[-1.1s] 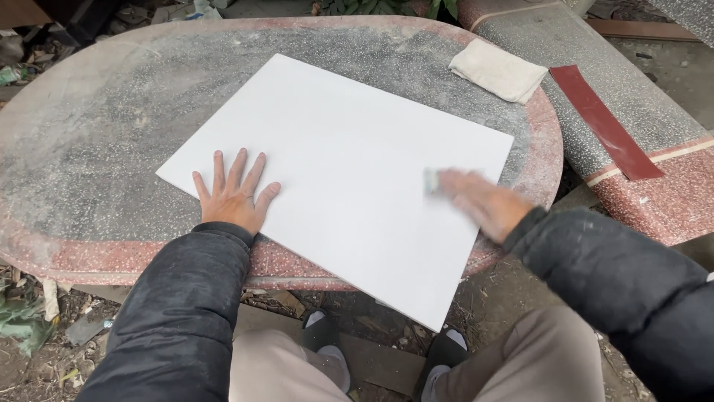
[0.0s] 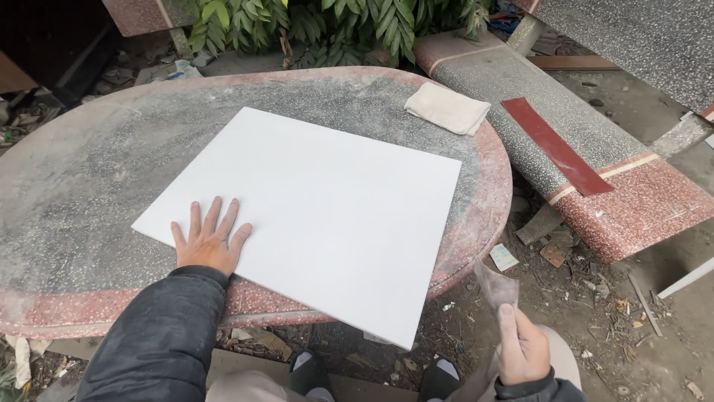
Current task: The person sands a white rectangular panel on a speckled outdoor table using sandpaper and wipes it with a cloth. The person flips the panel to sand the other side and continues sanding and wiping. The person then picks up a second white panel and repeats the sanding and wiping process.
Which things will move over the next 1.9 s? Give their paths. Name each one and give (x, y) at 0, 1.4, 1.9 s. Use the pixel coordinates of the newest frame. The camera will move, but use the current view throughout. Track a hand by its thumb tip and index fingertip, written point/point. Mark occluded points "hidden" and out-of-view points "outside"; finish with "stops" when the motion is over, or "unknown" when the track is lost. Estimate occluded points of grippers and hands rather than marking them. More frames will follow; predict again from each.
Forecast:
white rectangular panel: (312, 212) (292, 215) (280, 219)
small piece of sandpaper: (499, 290) (365, 220) (333, 258)
left hand: (250, 223)/(236, 199) (230, 341)/(231, 354) (251, 345)/(248, 329)
right hand: (505, 308)/(493, 301) (376, 236)/(360, 221) (352, 282)/(332, 266)

